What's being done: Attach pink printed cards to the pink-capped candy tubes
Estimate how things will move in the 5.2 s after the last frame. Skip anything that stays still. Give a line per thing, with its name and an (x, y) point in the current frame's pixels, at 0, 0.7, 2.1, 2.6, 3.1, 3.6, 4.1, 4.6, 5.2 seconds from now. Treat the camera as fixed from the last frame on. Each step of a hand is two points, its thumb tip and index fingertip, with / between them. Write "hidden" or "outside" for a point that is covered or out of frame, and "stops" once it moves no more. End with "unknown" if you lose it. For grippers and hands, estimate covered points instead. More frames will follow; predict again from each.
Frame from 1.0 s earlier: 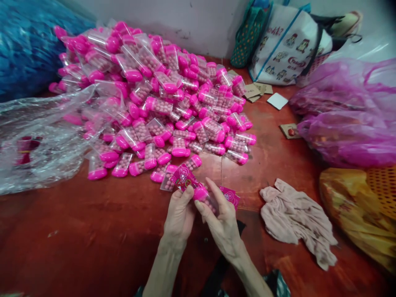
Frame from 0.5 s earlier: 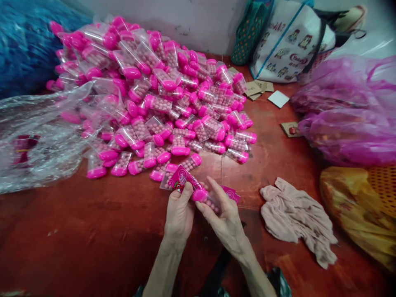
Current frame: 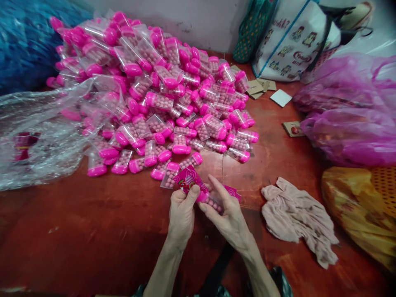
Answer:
pink-capped clear candy tube: (209, 199) (213, 194) (199, 191) (201, 186) (200, 186) (212, 195) (218, 198) (214, 195) (212, 198)
pink printed card sleeve: (188, 179) (197, 176) (185, 171) (191, 166) (190, 164) (221, 174) (237, 184) (225, 176) (223, 178)
left hand: (198, 185)/(203, 190) (206, 188)/(210, 194) (195, 184)/(205, 183) (195, 182)/(201, 181) (203, 187)/(208, 183) (215, 196)/(217, 201) (226, 211)/(224, 204) (220, 200)/(218, 186) (221, 202)/(217, 182)
right hand: (202, 207)/(209, 177) (207, 195)/(209, 178) (200, 200)/(196, 198) (208, 194)/(203, 195) (211, 193)/(207, 196) (216, 187)/(213, 194) (220, 186)/(218, 187) (222, 185)/(217, 183) (213, 191)/(212, 190)

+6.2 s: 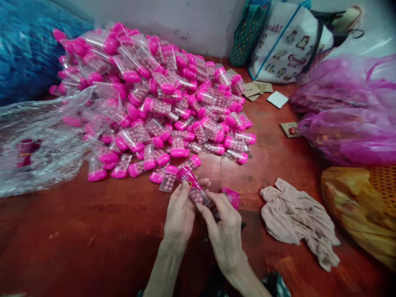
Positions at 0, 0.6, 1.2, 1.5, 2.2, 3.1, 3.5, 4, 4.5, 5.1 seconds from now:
pink-capped clear candy tube: (196, 193) (205, 191) (204, 195) (207, 195) (198, 197) (205, 197) (206, 198) hidden hidden hidden
pink printed card sleeve: (187, 177) (197, 179) (196, 178) (200, 179) (189, 182) (201, 187) (203, 190) hidden hidden hidden
pink printed card sleeve: (230, 197) (230, 197) (230, 197) (230, 197) (230, 197) (230, 197) (230, 197) (230, 197) (230, 197) (243, 216)
left hand: (190, 181)/(198, 180) (204, 189)/(211, 183) (201, 185)/(209, 183) (204, 188)/(210, 192) (198, 186)/(206, 184) (209, 195)/(216, 188) (213, 198)/(220, 191) unknown
right hand: (203, 205)/(202, 193) (205, 202)/(205, 197) (202, 204)/(206, 198) (207, 204)/(214, 187) (199, 209)/(200, 200) (203, 206)/(209, 206) (206, 208)/(212, 207) (241, 208)/(239, 204) (278, 214)/(273, 215) (237, 208)/(237, 218)

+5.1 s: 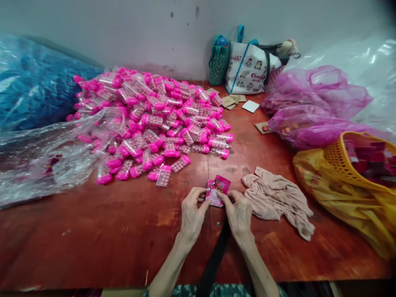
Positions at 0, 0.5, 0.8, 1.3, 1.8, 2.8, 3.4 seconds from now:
pink printed card sleeve: (219, 190) (228, 189) (214, 204) (210, 203) (207, 210) (203, 202) (201, 203)
left hand: (210, 200)/(211, 193) (208, 198)/(206, 189) (215, 198)/(214, 197) (210, 198)/(209, 204) (206, 197)/(206, 202) (203, 199)/(202, 201) (203, 199)/(200, 198)
right hand: (221, 192)/(224, 202) (236, 191)/(231, 198) (221, 203)/(223, 215) (212, 206)/(210, 216) (210, 203)/(210, 218) (205, 203)/(203, 210) (210, 201)/(207, 213)

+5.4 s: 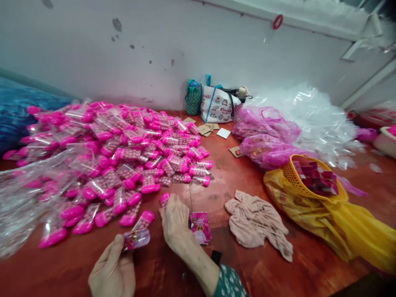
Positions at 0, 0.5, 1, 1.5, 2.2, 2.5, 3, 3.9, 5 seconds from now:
pink printed card sleeve: hidden (142, 235) (154, 236) (155, 230) (154, 221) (153, 224) (147, 225) (153, 218) (163, 222)
pink-capped clear candy tube: (167, 203) (172, 240) (169, 243) (172, 240) (173, 234) (174, 234) (169, 238) (168, 236) (173, 244)
right hand: (166, 212)/(170, 195) (170, 238)/(169, 229) (170, 247)/(164, 235) (173, 247)/(170, 233) (172, 242)/(170, 234) (171, 244)/(168, 234) (171, 248)/(167, 247) (168, 243)/(166, 253) (171, 251)/(169, 262)

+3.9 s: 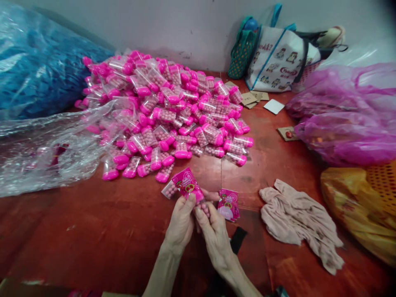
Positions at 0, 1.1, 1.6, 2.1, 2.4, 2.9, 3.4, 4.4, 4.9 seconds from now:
pink printed card sleeve: (186, 182) (195, 188) (194, 181) (212, 182) (215, 180) (216, 183) (221, 188) (221, 190) (198, 175)
pink-capped clear candy tube: (200, 204) (204, 212) (204, 202) (208, 203) (207, 200) (205, 200) (208, 203) (212, 204) (202, 192)
left hand: (197, 193)/(207, 191) (199, 192)/(210, 194) (206, 196)/(212, 192) (216, 209)/(215, 202) (214, 206)/(214, 203) (211, 203)/(206, 191) (214, 206)/(206, 188) (215, 208)/(212, 187) (203, 195)/(206, 188)
right hand: (198, 209)/(195, 215) (199, 215)/(197, 223) (215, 203)/(209, 202) (217, 196)/(210, 198) (217, 196)/(212, 193) (210, 198)/(207, 197) (208, 198)/(208, 201) (209, 199)/(209, 203) (208, 206)/(206, 202)

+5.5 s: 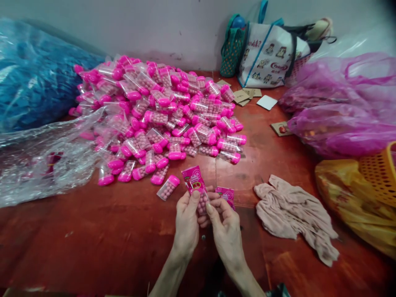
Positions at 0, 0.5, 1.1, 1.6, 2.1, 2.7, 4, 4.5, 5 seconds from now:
pink printed card sleeve: (194, 180) (190, 180) (193, 180) (281, 173) (328, 181) (225, 181) (224, 189) (73, 234) hidden
pink-capped clear candy tube: (200, 199) (196, 200) (200, 198) (273, 196) (313, 206) (232, 205) (230, 201) (95, 243) hidden
left hand: (201, 190)/(208, 189) (195, 186)/(205, 185) (198, 189)/(206, 186) (240, 207)/(248, 197) (272, 220)/(280, 219) (224, 186)/(236, 194) (228, 200)/(242, 204) (144, 231)/(158, 228) unknown
right hand: (208, 204)/(204, 206) (204, 204)/(200, 210) (207, 203)/(206, 209) (277, 210)/(276, 208) (313, 221)/(316, 218) (243, 215)/(237, 217) (228, 210)/(219, 220) (252, 218)/(260, 206) (240, 205)/(247, 201)

